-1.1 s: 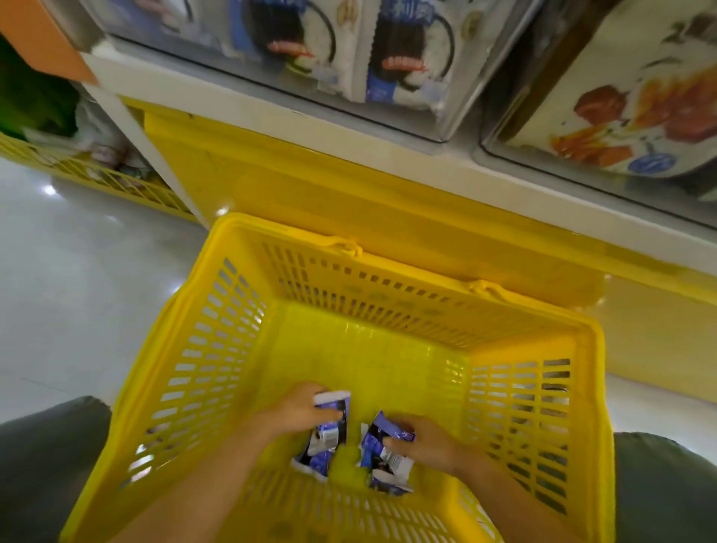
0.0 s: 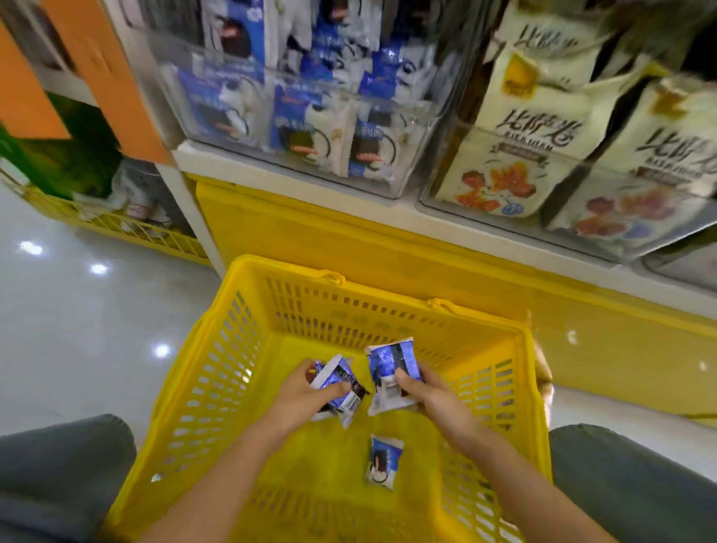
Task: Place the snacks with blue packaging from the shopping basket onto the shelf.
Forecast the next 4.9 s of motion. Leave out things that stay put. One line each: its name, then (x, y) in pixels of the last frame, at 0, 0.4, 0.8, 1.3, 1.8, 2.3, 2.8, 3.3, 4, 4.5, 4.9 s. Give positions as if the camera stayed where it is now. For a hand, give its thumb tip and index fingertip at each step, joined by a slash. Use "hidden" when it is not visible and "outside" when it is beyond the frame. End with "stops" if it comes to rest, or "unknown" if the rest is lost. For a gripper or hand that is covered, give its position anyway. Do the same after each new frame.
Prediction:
bunch of blue snack packets: (392, 373) (379, 249) outside (213, 21) (215, 32) stops
blue and white snack packet: (341, 386) (297, 305) (198, 218) (148, 141) (98, 88) outside (341, 21) (333, 36) (333, 36) (333, 36) hidden
blue and white snack packet: (329, 394) (279, 316) (170, 222) (124, 160) (115, 134) (159, 94) (163, 75) (240, 200) (332, 302) (303, 240) (235, 150)
blue and white snack packet: (384, 461) (384, 461) hidden hidden hidden hidden hidden hidden (377, 463) (374, 302) outside
left hand: (347, 386)/(331, 372) (302, 310)/(280, 283) (198, 209)/(164, 180) (130, 130)/(99, 112) (106, 84)/(111, 86) (146, 78)/(148, 55) (148, 66)/(147, 45) (236, 192)/(226, 165) (332, 300)/(329, 279) (306, 234)/(292, 209) (237, 142)/(225, 120)
right hand: (388, 374)/(384, 365) (379, 258)/(354, 235) outside (199, 27)/outside (56, 34)/(95, 16) outside (347, 22)/outside (324, 230)/(319, 205) (374, 468)/(379, 433) (380, 315)/(387, 292) outside

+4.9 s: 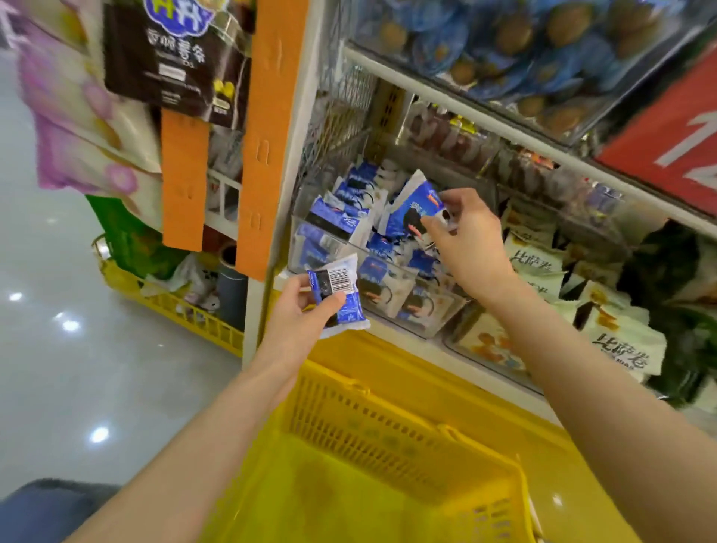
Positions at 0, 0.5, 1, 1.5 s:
blue and white snack packet: (338, 296) (340, 280) (402, 228) (395, 237)
blue and white snack packet: (414, 209) (394, 230) hidden hidden
left hand: (344, 293)/(335, 275) (339, 277)/(332, 259) (363, 238)/(367, 216) (369, 259)/(373, 241)
right hand: (426, 210)/(437, 190) (404, 207)/(406, 197) (413, 219)/(418, 208) (398, 233)/(400, 223)

